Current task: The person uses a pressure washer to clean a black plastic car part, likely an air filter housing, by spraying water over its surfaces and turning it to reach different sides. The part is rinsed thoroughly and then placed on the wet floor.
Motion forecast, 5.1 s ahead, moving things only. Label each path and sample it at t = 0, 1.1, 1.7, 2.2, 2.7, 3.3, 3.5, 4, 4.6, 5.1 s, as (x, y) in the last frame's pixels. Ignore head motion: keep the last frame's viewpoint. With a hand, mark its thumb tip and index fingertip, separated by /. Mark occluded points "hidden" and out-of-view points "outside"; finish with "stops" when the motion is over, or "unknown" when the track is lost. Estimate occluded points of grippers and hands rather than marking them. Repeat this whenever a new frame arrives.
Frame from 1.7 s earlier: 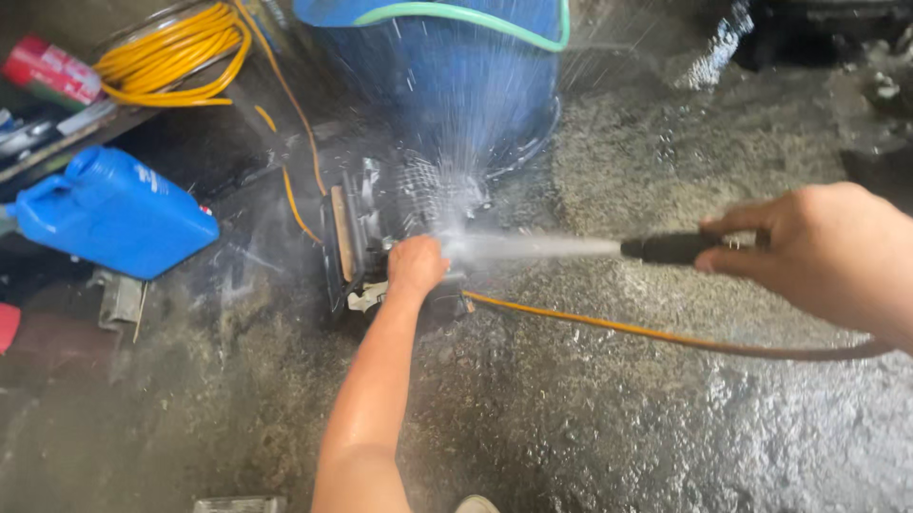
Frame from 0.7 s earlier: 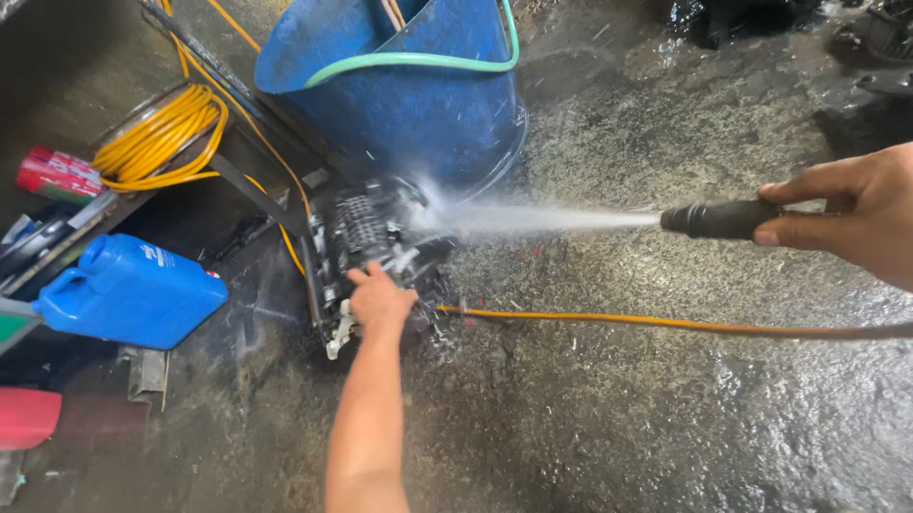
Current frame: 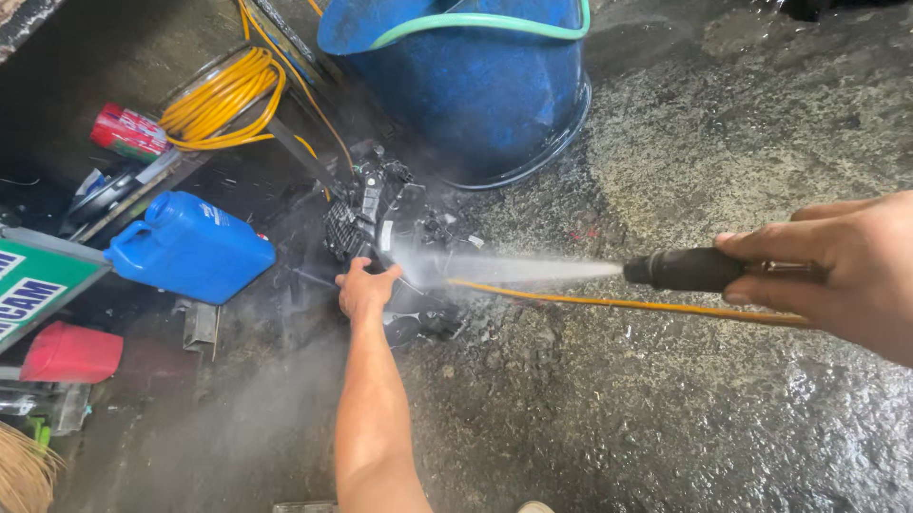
black plastic car part housing: (388, 245) (379, 256) (377, 252) (376, 276) (365, 279) (358, 269) (355, 279) (323, 276) (320, 269) (334, 261)
black pressure washer nozzle: (688, 269) (714, 254) (738, 258) (700, 210) (611, 263) (618, 241) (586, 218) (508, 287) (489, 305) (479, 307)
left hand: (400, 272)/(363, 262) (373, 245)/(360, 241) (414, 209)/(401, 206) (342, 273)/(334, 259) (338, 273)/(329, 259) (327, 262)/(309, 251) (313, 260)/(299, 254) (241, 267)/(239, 266) (253, 261)/(246, 256) (259, 261)/(254, 250)
right hand: (737, 305)/(727, 252) (748, 279)/(749, 233) (777, 287)/(776, 247) (729, 244)/(739, 200) (651, 302)/(648, 258) (647, 268)/(653, 227) (620, 245)/(627, 200) (522, 311)/(524, 285) (503, 320)/(507, 304) (493, 327)/(492, 305)

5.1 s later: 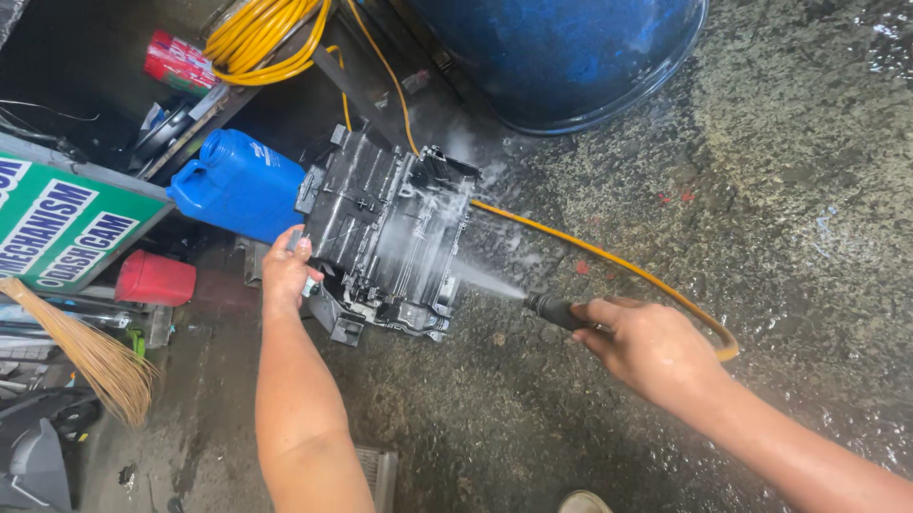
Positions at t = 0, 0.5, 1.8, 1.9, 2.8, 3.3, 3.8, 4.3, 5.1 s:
black plastic car part housing: (385, 235) (382, 235) (378, 233) (379, 231) (383, 228) (380, 231) (382, 229) (387, 226) (420, 235)
black pressure washer nozzle: (559, 311) (455, 305) (422, 256) (420, 264) (448, 349) (479, 402) (511, 394) (693, 185) (824, 157)
left hand: (308, 239)/(303, 226) (312, 242)/(306, 229) (314, 242)/(309, 227) (314, 242)/(308, 228) (317, 242)/(311, 228) (319, 244)/(311, 230) (325, 244)/(315, 231) (393, 214)/(375, 201) (385, 262)/(372, 238)
right hand: (578, 338)/(575, 307) (499, 324)/(479, 305) (453, 269)/(448, 266) (450, 279)/(445, 273) (499, 376)/(470, 344) (548, 460)/(496, 397) (583, 440)/(530, 387) (726, 189)/(736, 159) (888, 185)/(886, 133)

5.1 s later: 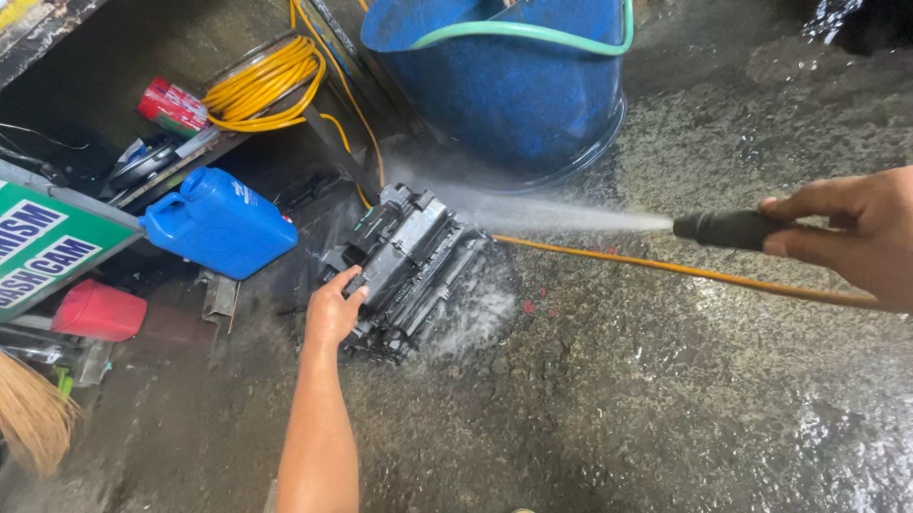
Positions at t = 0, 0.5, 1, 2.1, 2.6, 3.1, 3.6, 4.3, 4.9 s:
black pressure washer nozzle: (728, 229) (735, 240) (741, 253) (657, 245) (637, 251) (631, 271) (628, 274) (630, 250) (634, 264)
left hand: (369, 291)/(359, 270) (457, 230)/(436, 229) (487, 216)/(488, 192) (435, 274)/(433, 264) (432, 273)/(431, 262) (433, 270)/(430, 259) (437, 266)/(435, 255) stops
right hand: (770, 251)/(767, 216) (778, 268)/(778, 231) (798, 288)/(799, 256) (689, 274)/(682, 246) (677, 277)/(671, 245) (668, 295)/(658, 262) (653, 291)/(639, 268) (654, 265)/(646, 248) (650, 275)/(640, 256)

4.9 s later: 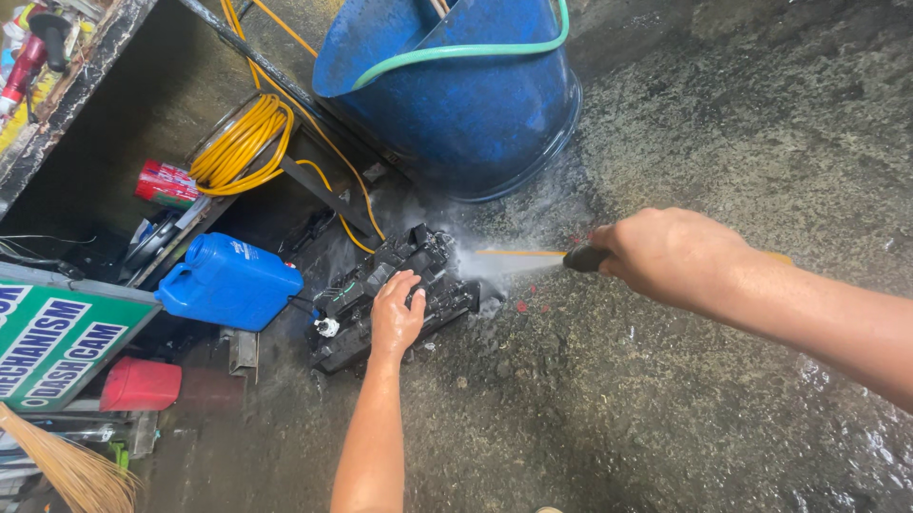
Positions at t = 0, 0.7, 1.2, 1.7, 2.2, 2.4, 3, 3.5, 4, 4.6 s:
black plastic car part housing: (397, 299) (392, 301) (390, 300) (386, 300) (396, 299) (394, 300) (392, 300) (399, 330) (381, 340) (374, 301)
black pressure washer nozzle: (585, 259) (549, 287) (589, 301) (572, 323) (536, 378) (535, 371) (572, 333) (618, 257) (643, 250) (670, 254)
left hand: (420, 291)/(416, 278) (410, 288)/(410, 278) (402, 281)/(404, 271) (402, 281)/(405, 272) (405, 282)/(406, 272) (405, 283)/(407, 272) (409, 281)/(395, 267) (442, 355)/(431, 340) (396, 387)/(384, 350) (378, 318)/(374, 305)
right hand: (599, 268)/(591, 250) (575, 306)/(561, 276) (620, 320)/(616, 297) (616, 344)/(602, 325) (602, 411)/(566, 387) (593, 413)/(560, 379) (616, 364)/(596, 339) (646, 271)/(642, 253) (680, 264)/(688, 241) (711, 268)/(710, 247)

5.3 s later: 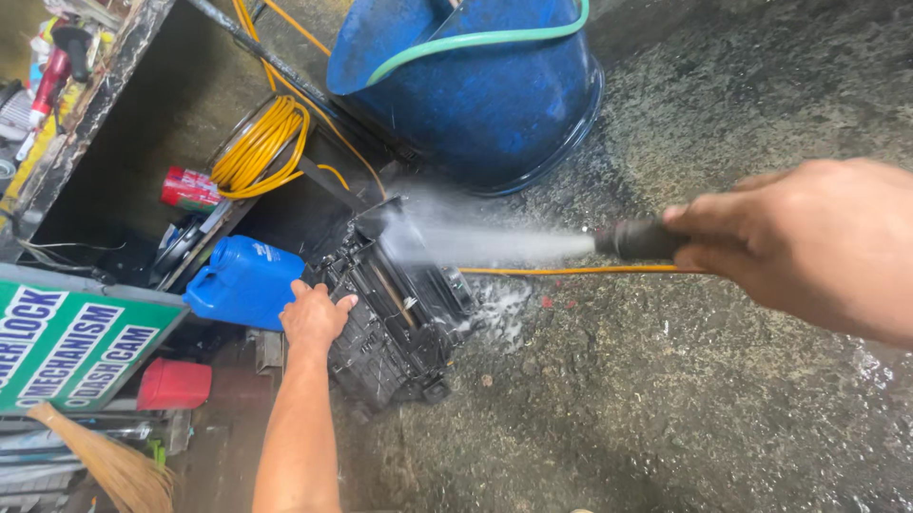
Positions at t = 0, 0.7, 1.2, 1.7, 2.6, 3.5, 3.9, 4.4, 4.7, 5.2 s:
black plastic car part housing: (388, 311) (391, 316) (389, 318) (386, 299) (375, 294) (378, 291) (377, 293) (379, 294) (385, 289) (388, 280)
black pressure washer nozzle: (642, 239) (572, 250) (538, 282) (494, 261) (425, 291) (441, 274) (441, 283) (449, 311) (455, 321) (435, 315)
left hand: (353, 299)/(323, 296) (348, 314)/(318, 317) (346, 314)/(316, 323) (352, 305)/(321, 290) (349, 301)/(319, 290) (346, 304)/(315, 289) (349, 305)/(316, 290) (351, 302)/(318, 289) (358, 292)/(326, 281) (378, 267)/(349, 264)
right hand: (677, 263)/(670, 217) (611, 286)/(604, 234) (583, 317)/(576, 271) (517, 279)/(516, 262) (443, 305)/(444, 292) (456, 289)/(461, 280) (455, 295)/(459, 285) (470, 315)/(462, 311) (473, 338)/(459, 329) (457, 346)/(446, 326)

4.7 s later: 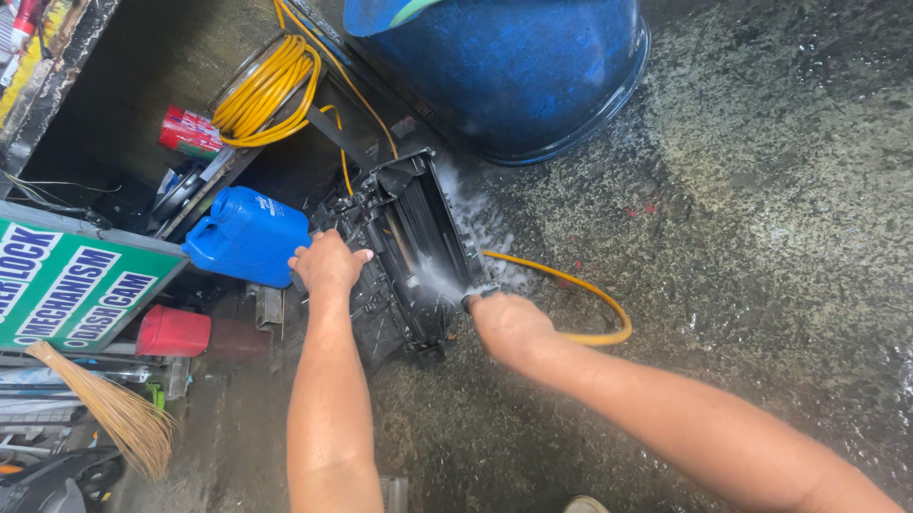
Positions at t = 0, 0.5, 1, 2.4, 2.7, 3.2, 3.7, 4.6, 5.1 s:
black plastic car part housing: (397, 256) (401, 247) (402, 250) (388, 292) (391, 316) (379, 319) (384, 329) (379, 324) (375, 312)
black pressure washer nozzle: (476, 299) (453, 291) (512, 282) (773, 316) (740, 291) (745, 281) (765, 294) (719, 305) (586, 283)
left hand: (369, 257)/(334, 242) (392, 232)/(361, 226) (397, 237)/(360, 223) (365, 382)/(338, 367) (385, 420)/(364, 410) (429, 236)/(385, 209) (445, 253)/(423, 229) (365, 306)/(351, 311) (343, 287)/(323, 270)
right hand: (496, 320)/(480, 308) (476, 326)/(464, 303) (548, 307)/(534, 281) (837, 347)/(800, 305) (812, 318)/(767, 272) (829, 305)/(780, 255) (876, 332)/(823, 270) (800, 329)/(749, 286) (653, 298)/(606, 246)

